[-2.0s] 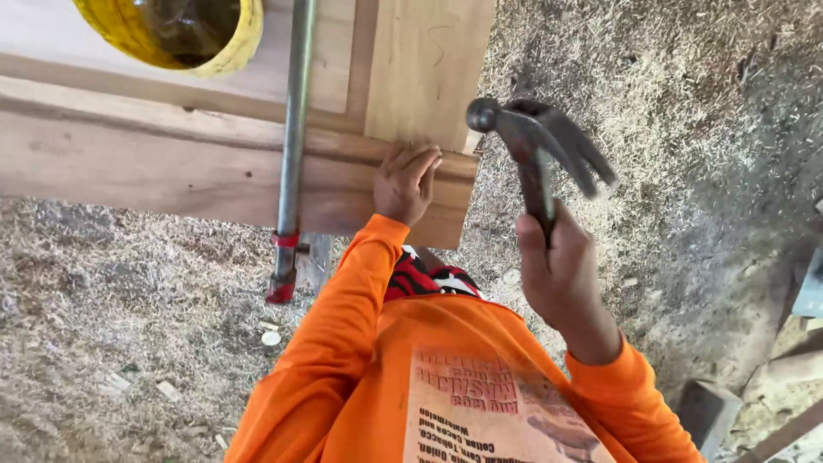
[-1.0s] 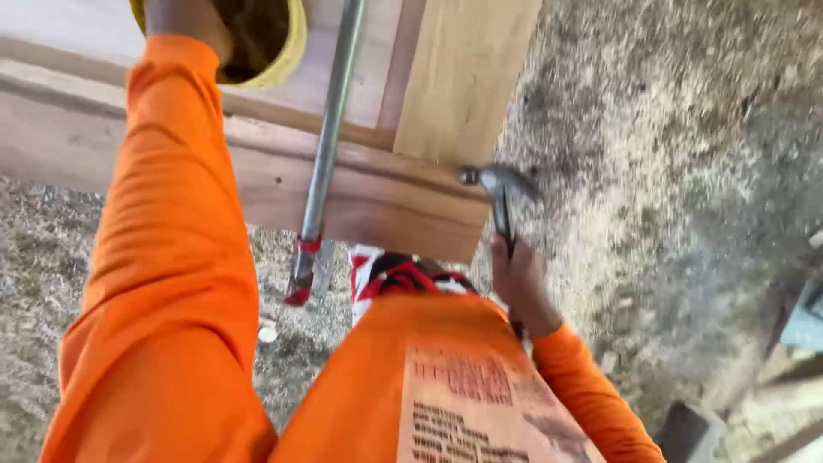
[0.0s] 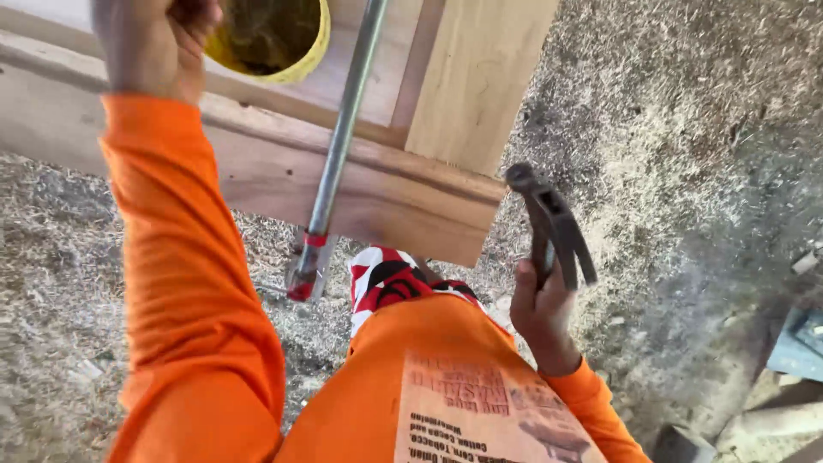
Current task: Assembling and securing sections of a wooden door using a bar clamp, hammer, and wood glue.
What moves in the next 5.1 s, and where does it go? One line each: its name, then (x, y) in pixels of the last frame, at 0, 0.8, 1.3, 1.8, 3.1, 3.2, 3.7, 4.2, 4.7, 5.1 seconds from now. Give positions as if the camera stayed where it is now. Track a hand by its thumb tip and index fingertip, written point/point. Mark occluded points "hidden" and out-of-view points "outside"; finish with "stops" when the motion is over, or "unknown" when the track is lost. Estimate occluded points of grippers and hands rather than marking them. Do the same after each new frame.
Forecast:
claw hammer with dark handle: (545, 238) (506, 246) (537, 222) (539, 198) (486, 224) (501, 217) (546, 229) (481, 226) (499, 226) (524, 203)
small metal nail: hidden (403, 195) (453, 187) (453, 197) hidden hidden hidden hidden hidden hidden
small metal nail: hidden hidden hidden hidden hidden hidden hidden (406, 204) (412, 190) (436, 192)
left hand: outside (408, 194)/(398, 193) (451, 186)/(449, 185) (449, 193)/(451, 190) (385, 224)/(394, 202) (385, 225)/(394, 207) (407, 211)/(401, 211) (411, 205)/(409, 200) (417, 199)/(414, 195) (434, 190)/(433, 189)
right hand: (519, 260)/(520, 254) (506, 271)/(509, 271) (534, 255)/(535, 269) (538, 237)/(541, 250) (491, 255)/(496, 263) (504, 249)/(506, 255) (508, 258)/(506, 262) (486, 252)/(492, 250) (498, 257)/(504, 270) (522, 245)/(523, 259)

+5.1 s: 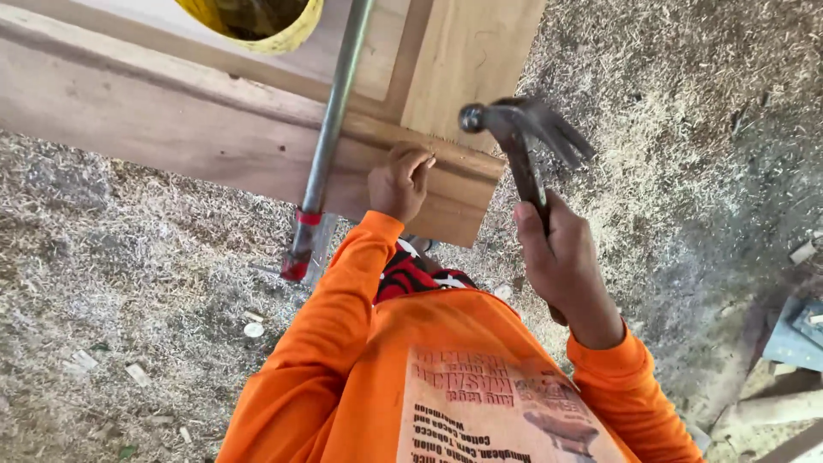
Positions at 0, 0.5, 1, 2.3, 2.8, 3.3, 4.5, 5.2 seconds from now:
claw hammer with dark handle: (522, 165) (576, 110) (719, 76) (582, 150) (481, 184) (649, 103) outside outside
left hand: (429, 159)/(428, 157) (415, 160)/(412, 150) (395, 169)/(390, 155) (385, 174)/(382, 150) (381, 172)/(379, 151) (592, 154)/(592, 139) outside outside
right hand: (519, 209)/(520, 224) (567, 161)/(562, 178) (574, 167)/(569, 185) (535, 205)/(534, 220) (498, 205)/(503, 192) (650, 140)/(649, 136) outside outside

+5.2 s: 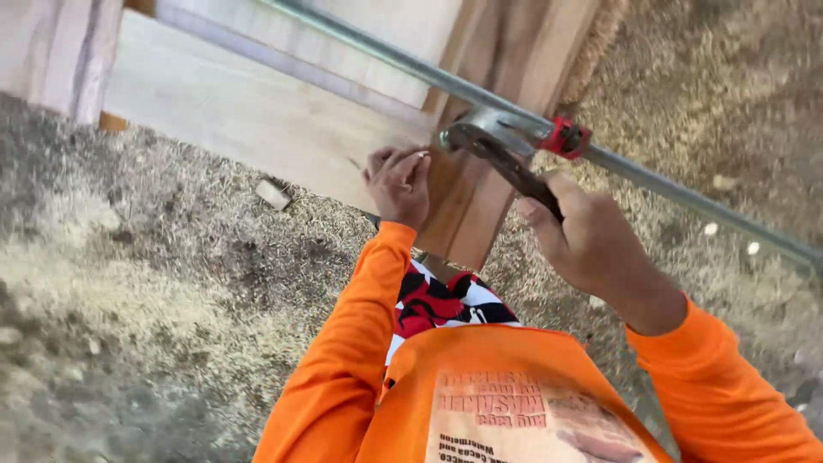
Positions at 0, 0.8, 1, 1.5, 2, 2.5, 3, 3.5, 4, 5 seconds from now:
claw hammer with dark handle: (511, 167) (440, 154) (467, 128) (506, 89) (551, 111) (481, 174) (497, 181) (479, 196) (485, 173) (488, 124)
left hand: (426, 155)/(425, 148) (399, 190)/(365, 163) (406, 191)/(371, 163) (406, 189)/(371, 162) (409, 188)/(373, 161) (399, 180)/(362, 151) outside outside outside (449, 174)/(453, 184)
right hand: (525, 203)/(535, 193) (464, 180)/(479, 167) (474, 172)/(504, 172) (485, 173)/(495, 161) (510, 175)/(519, 177) (489, 189)/(505, 185) (498, 205)/(508, 199) (484, 217)/(493, 226) (485, 194)/(492, 206) (483, 176)/(491, 180)

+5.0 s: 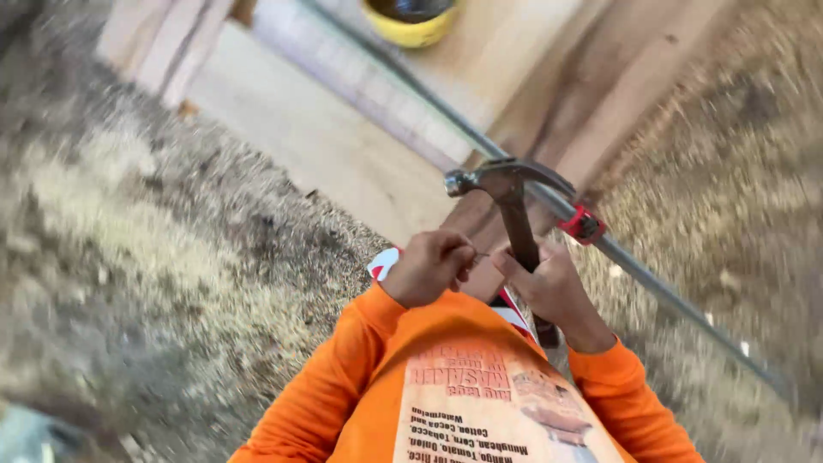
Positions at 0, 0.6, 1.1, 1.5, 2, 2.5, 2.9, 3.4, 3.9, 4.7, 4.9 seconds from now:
claw hammer with dark handle: (516, 219) (480, 263) (465, 253) (423, 262) (420, 262) (446, 246) (478, 249) (529, 248) (511, 242) (559, 208) (477, 251)
small metal nail: (482, 255) (423, 303) (393, 275) (392, 284) (397, 294) hidden hidden hidden hidden hidden hidden
small metal nail: hidden hidden hidden hidden hidden hidden hidden (372, 287) (433, 235) (446, 242) hidden
left hand: (470, 250)/(472, 258) (430, 278)/(441, 276) (423, 251)/(418, 252) (427, 255)/(421, 256) (377, 292)/(381, 285) (426, 290)/(422, 287) (432, 297)/(427, 291) (380, 293)/(378, 287) (437, 239)/(434, 238) (402, 255)/(373, 253) (411, 248)/(395, 240)
right hand: (499, 262)/(505, 265) (480, 293)/(492, 302) (479, 284)/(486, 280) (443, 278)/(468, 265) (432, 285)/(462, 268) (462, 284)/(478, 269) (480, 285)/(498, 275) (500, 285)/(508, 279) (519, 270)/(529, 267) (507, 285)/(529, 272) (495, 273)/(518, 268)

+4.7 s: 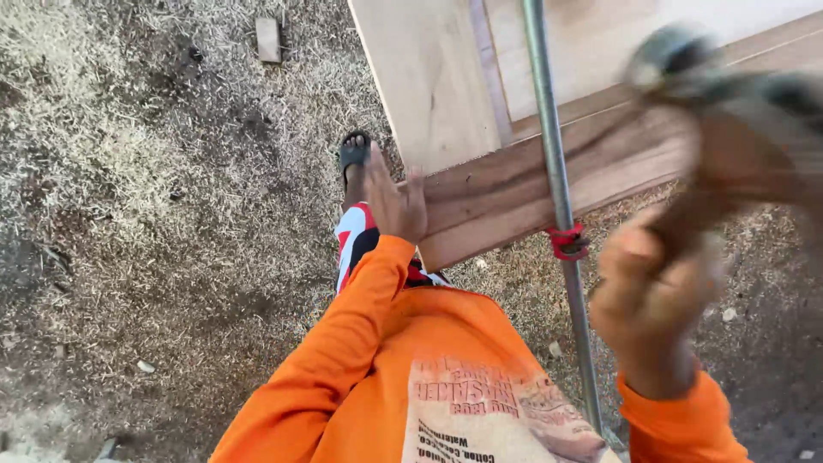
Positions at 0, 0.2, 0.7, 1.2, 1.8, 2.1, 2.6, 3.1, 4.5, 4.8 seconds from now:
claw hammer with dark handle: (714, 180) (524, 198) (562, 184) (638, 192) (508, 222) (500, 227) (481, 229) (497, 222) (542, 243) (549, 245)
small metal nail: hidden hidden hidden hidden hidden hidden hidden hidden (431, 140) (456, 154)
left hand: (417, 164)/(383, 144) (420, 165)/(399, 149) (412, 159)/(395, 146) (414, 161)/(398, 149) (417, 140)/(397, 136) outside outside outside (427, 137)/(429, 134) (452, 149)/(455, 145)
right hand: (594, 233)/(594, 236) (535, 226)/(550, 235) (552, 226)/(560, 222) (571, 237)/(566, 238) (508, 246)/(512, 243) (494, 247)/(498, 252) (472, 246)/(468, 256) (489, 241)/(490, 250) (540, 268)/(543, 276) (548, 270)/(547, 280)

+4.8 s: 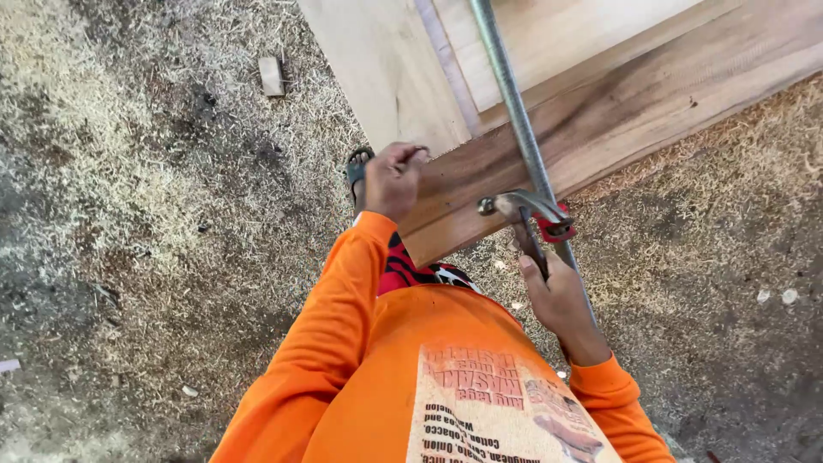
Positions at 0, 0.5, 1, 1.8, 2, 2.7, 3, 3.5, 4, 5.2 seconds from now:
claw hammer with dark handle: (525, 231) (531, 191) (535, 160) (486, 175) (522, 145) (491, 195) (703, 169) (500, 192) (494, 222) (496, 212)
small metal nail: (426, 156) (450, 181) (449, 168) (451, 171) hidden hidden hidden hidden hidden hidden
left hand: (421, 152)/(424, 147) (445, 181)/(443, 179) (448, 174)/(446, 173) (451, 177)/(449, 173) (441, 180)/(431, 168) (394, 181)/(370, 171) (397, 177)/(372, 169) (396, 183)/(366, 167) outside outside
right hand: (525, 256)/(530, 266) (531, 223)/(538, 231) (540, 198)/(549, 201) (498, 200)/(518, 203) (521, 198)/(541, 202) (511, 223)/(528, 222) (580, 217)/(573, 213) (508, 222)/(511, 214) (488, 245)/(496, 251) (496, 233)/(499, 245)

